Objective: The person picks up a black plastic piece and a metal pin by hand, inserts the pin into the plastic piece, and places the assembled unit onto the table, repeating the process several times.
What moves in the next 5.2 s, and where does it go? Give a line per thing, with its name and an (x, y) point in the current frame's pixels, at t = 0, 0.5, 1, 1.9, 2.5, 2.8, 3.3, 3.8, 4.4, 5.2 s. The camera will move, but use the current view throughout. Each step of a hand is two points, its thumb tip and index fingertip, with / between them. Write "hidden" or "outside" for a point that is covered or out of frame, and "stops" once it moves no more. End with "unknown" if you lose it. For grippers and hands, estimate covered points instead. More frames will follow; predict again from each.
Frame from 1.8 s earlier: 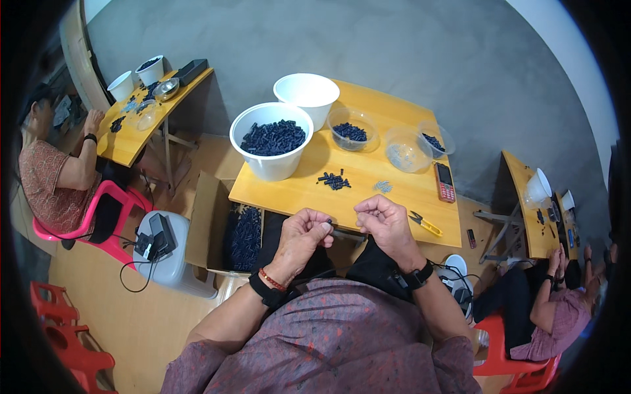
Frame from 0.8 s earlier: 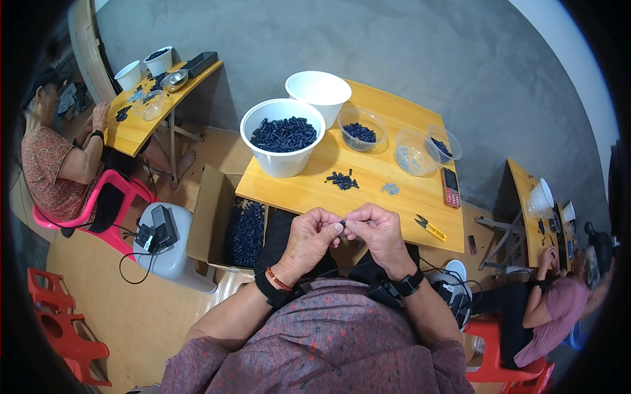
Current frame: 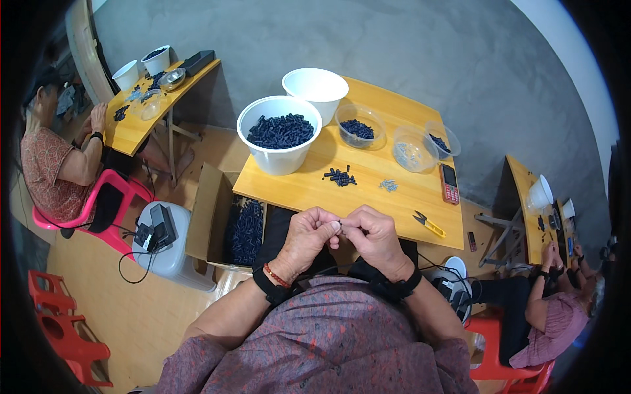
small black plastic piece: (339, 223) (320, 209) (321, 208) (340, 219) stops
black plastic sleeve: hidden hidden (359, 188) (355, 219) (346, 221) (344, 221) stops
left hand: (338, 223)/(338, 223) (320, 210)/(319, 210) (320, 210)/(319, 209) (335, 220)/(335, 218) (338, 220)/(339, 219) (339, 222)/(340, 222) (338, 222)/(337, 221) stops
right hand: (346, 225)/(345, 224) (364, 185)/(365, 180) (361, 193)/(366, 193) (358, 223)/(355, 215) (355, 214)/(352, 211) (351, 216)/(348, 213) (348, 216)/(347, 217) (341, 218)/(339, 221) (349, 219)/(344, 217) (349, 227)/(347, 217)

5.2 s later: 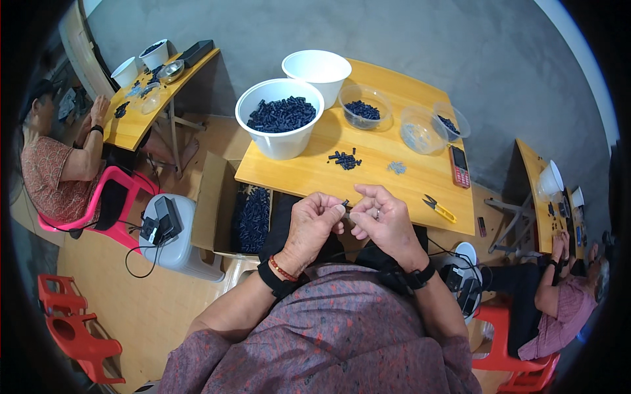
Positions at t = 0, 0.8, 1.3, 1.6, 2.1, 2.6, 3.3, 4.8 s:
small black plastic piece: hidden hidden hidden hidden hidden hidden (340, 149) (341, 206)
left hand: (342, 207)/(340, 208) (341, 211)/(341, 215) (340, 205)/(340, 210) (339, 204)/(342, 210) (341, 208)/(341, 213) (280, 177)/(282, 180) (242, 176)/(233, 177) (337, 206)/(339, 203)
right hand: (355, 212)/(353, 201) (342, 223)/(344, 212) (343, 217)/(344, 196) (345, 216)/(349, 207) (338, 219)/(345, 210) (346, 184)/(344, 179) (347, 146)/(346, 146) (393, 171)/(395, 171)

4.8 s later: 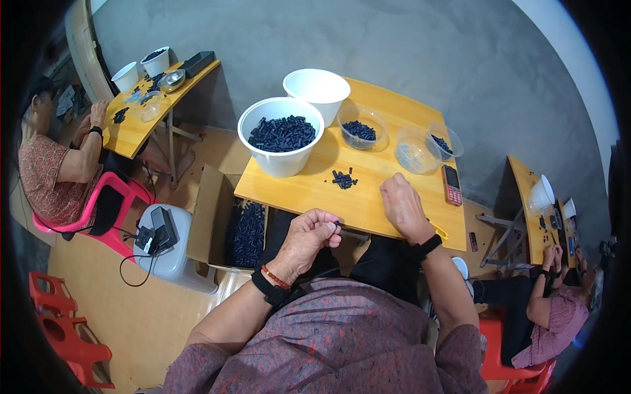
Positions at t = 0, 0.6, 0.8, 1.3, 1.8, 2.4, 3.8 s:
small black plastic piece: (337, 224) (341, 226) (340, 225) (341, 225) (341, 225) (339, 225) (324, 213)
left hand: (333, 224)/(336, 221) (335, 224)/(338, 223) (335, 223)/(339, 223) (336, 223)/(338, 224) (337, 224)/(338, 224) (335, 224)/(336, 224) (322, 214)/(323, 213)
right hand: (388, 191)/(390, 190) (352, 226)/(349, 220) (351, 225)/(348, 220) (348, 222)/(345, 219) (349, 224)/(346, 221) (347, 226)/(343, 223) (360, 186)/(362, 182)

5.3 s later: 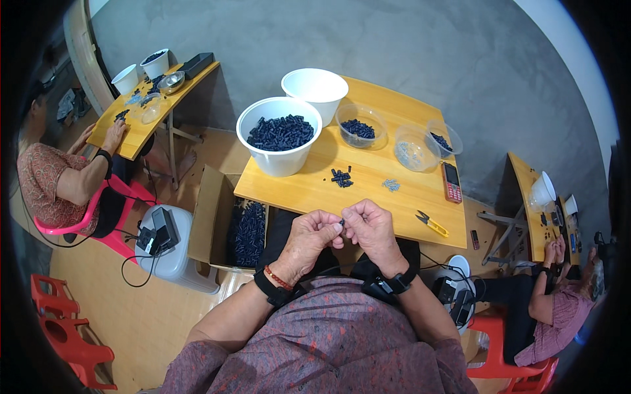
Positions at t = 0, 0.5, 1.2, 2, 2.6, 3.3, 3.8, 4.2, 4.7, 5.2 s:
black plastic sleeve: hidden hidden hidden hidden hidden hidden hidden hidden (341, 171) (351, 209)
left hand: (340, 226)/(340, 223) (339, 225)/(340, 223) (335, 225)/(339, 226) (337, 227)/(338, 228) (334, 226)/(337, 229) (330, 221)/(331, 225) (234, 187)/(239, 191) (236, 196)/(240, 197) (245, 193)/(240, 193) (324, 212)/(327, 203)
right hand: (346, 211)/(347, 216) (343, 215)/(348, 221) (340, 235)/(338, 220) (348, 223)/(347, 223) (339, 236)/(340, 222) (329, 231)/(333, 225) (351, 180)/(350, 172) (338, 170)/(340, 168) (345, 165)/(345, 166) (359, 208)/(353, 199)

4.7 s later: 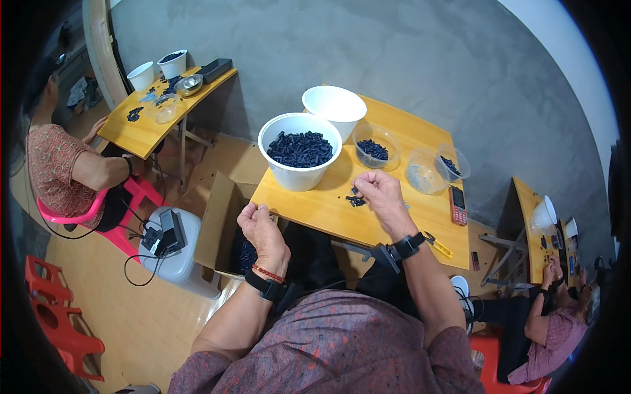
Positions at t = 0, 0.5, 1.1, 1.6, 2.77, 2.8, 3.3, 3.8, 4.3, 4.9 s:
black plastic sleeve: (355, 189) (364, 227) (352, 239) (350, 236) hidden hidden hidden hidden hidden hidden
small black plastic piece: hidden hidden hidden hidden hidden hidden (350, 194) (351, 234) hidden hidden
left hand: (260, 204)/(254, 203) (338, 228)/(341, 220) (350, 239)/(351, 233) (345, 236)/(344, 230) (235, 204)/(237, 205) (235, 206)/(236, 206) (248, 204)/(242, 206) (346, 235)/(344, 230) (334, 228)/(333, 230) (330, 227)/(330, 229)
right hand: (359, 184)/(359, 185) (372, 227)/(367, 218) (354, 245)/(354, 228) (358, 245)/(361, 234) (364, 203)/(362, 197) (361, 201)/(360, 196) (356, 197)/(353, 192) (358, 236)/(358, 230) (403, 220)/(401, 215) (404, 220)/(404, 217)

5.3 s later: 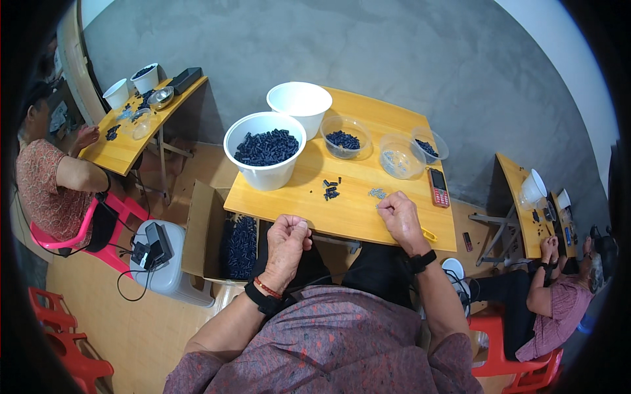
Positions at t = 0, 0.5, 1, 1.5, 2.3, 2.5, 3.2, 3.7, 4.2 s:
small black plastic piece: hidden hidden hidden hidden (329, 230) (330, 232) (327, 232) (304, 219) (307, 218)
small metal pin: hidden hidden hidden (378, 196) (332, 229) (332, 232) hidden hidden hidden
left hand: (304, 222)/(305, 224) (305, 222)/(305, 225) (305, 222)/(305, 224) (307, 222)/(307, 223) (325, 233)/(328, 232) (328, 235)/(328, 232) (324, 234)/(324, 234) (301, 220)/(301, 220) (306, 219)/(305, 219)
right hand: (383, 210)/(384, 207) (382, 208)/(381, 205) (382, 205)/(382, 202) (383, 202)/(381, 198) (336, 228)/(334, 224) (337, 230)/(335, 228) (333, 234)/(330, 233) (336, 197)/(333, 190) (336, 211)/(332, 207)

